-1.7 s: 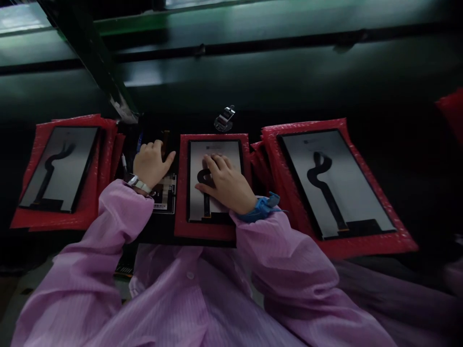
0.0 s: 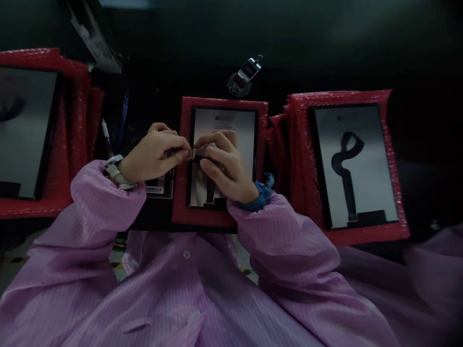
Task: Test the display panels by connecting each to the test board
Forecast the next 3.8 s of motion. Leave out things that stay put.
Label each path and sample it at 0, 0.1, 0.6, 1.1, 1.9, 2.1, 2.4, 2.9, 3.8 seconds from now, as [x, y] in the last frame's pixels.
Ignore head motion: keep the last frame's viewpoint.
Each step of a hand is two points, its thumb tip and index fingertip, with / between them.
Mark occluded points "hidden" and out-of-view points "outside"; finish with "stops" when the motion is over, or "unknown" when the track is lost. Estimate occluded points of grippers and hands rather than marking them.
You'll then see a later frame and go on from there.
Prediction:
display panel with black ribbon: [223, 158] [223, 158] [224, 158] [223, 158] [225, 157] [225, 158] [225, 158] [225, 158] [211, 180]
orange flex cable: [181, 152] [180, 154] hidden hidden [168, 139] [166, 155] [166, 155] [166, 155] hidden
left hand: [188, 153]/[187, 161] [188, 155]/[185, 163] [189, 158]/[182, 167] [193, 159]/[183, 166] [158, 148]/[160, 143] [162, 189]/[163, 178] [163, 192]/[168, 178] [163, 196]/[174, 181] [170, 167]/[175, 156]
right hand: [201, 159]/[201, 170] [199, 161]/[199, 169] [198, 160]/[202, 171] [197, 162]/[199, 172] [201, 154]/[191, 154] [209, 146]/[200, 138] [221, 140]/[215, 129] [243, 166]/[242, 154] [208, 212]/[223, 178]

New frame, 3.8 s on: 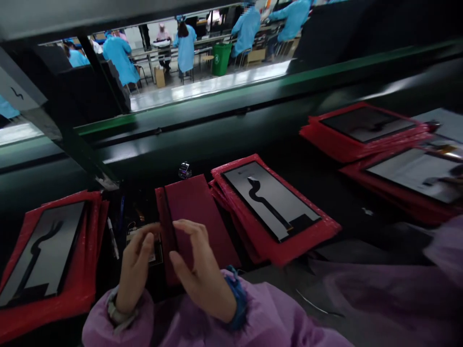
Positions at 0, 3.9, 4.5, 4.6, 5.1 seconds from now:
display panel with black ribbon: [171, 231] [176, 222] [189, 221] [188, 220] [193, 219]
right hand: [175, 252]/[172, 227] [165, 294]/[160, 242] [184, 297]/[179, 249] [184, 298]/[179, 250] [187, 293]/[186, 247]

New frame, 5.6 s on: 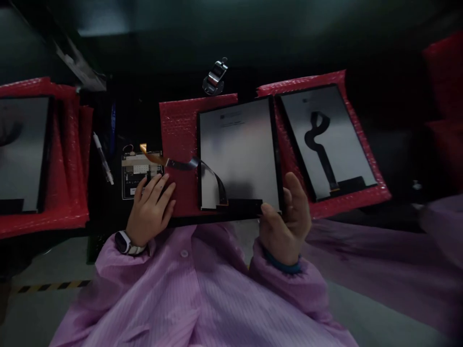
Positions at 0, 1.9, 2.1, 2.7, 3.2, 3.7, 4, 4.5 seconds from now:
display panel with black ribbon: [239, 157] [199, 162] [201, 157] [198, 149] [202, 154] [203, 155] [204, 151] [204, 151]
right hand: [261, 205]/[289, 177] [170, 153]/[168, 151] [169, 150]/[163, 152] [162, 157]/[161, 160] [165, 160]/[167, 166] [198, 120]/[194, 141] [215, 114]/[216, 109] [233, 172]/[238, 160]

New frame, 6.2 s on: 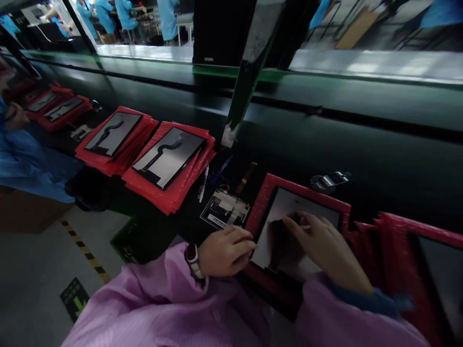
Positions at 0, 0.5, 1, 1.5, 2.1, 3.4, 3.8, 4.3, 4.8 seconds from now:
orange flex cable: [247, 176] [247, 176] [255, 163] [273, 164] [275, 196] hidden hidden [266, 207] [246, 202]
left hand: [250, 249]/[257, 246] [254, 184]/[256, 170] [253, 169]/[243, 143] [269, 172]/[264, 153] [276, 194]/[269, 200] [280, 207]/[270, 210] [282, 208]/[272, 211] [272, 215]/[267, 215] [221, 199]/[226, 193]

